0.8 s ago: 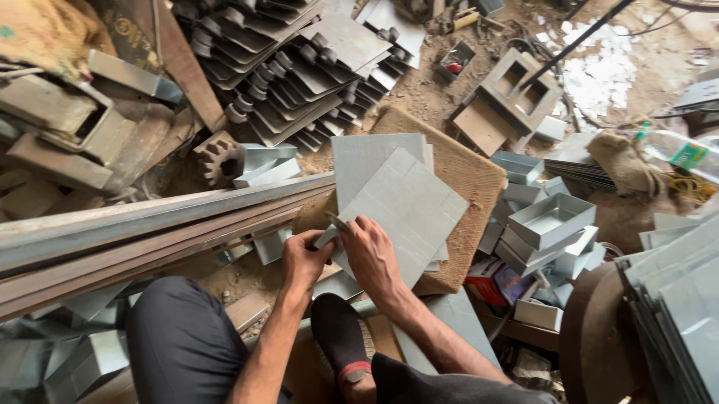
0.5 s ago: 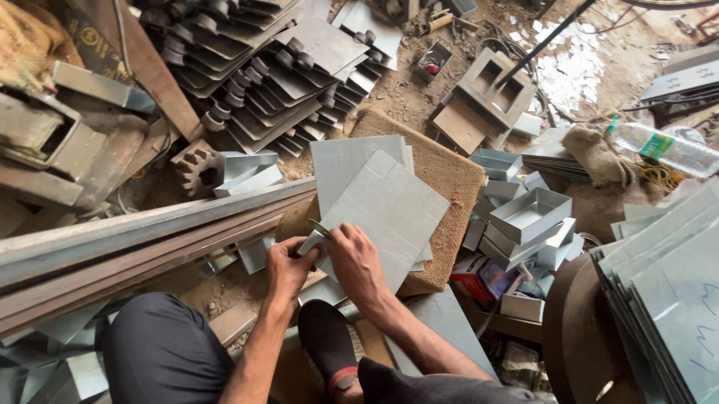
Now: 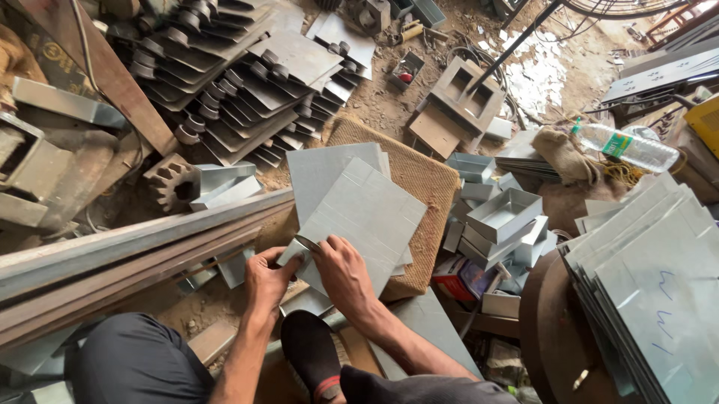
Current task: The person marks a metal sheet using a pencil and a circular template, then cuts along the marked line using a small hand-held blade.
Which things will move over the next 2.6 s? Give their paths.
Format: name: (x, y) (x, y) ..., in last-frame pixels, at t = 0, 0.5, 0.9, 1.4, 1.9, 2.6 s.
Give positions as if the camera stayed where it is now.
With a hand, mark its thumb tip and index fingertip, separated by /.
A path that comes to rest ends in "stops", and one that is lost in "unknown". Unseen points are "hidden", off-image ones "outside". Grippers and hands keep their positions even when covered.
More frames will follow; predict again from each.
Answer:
small hand-held cutting blade: (308, 244) (302, 239) (292, 230) (299, 235) (312, 243) (308, 243)
right hand: (317, 257)/(322, 256) (311, 253)/(315, 251) (301, 245)/(306, 241) (307, 249)/(313, 249) (320, 255)/(327, 255) (318, 256)/(323, 254)

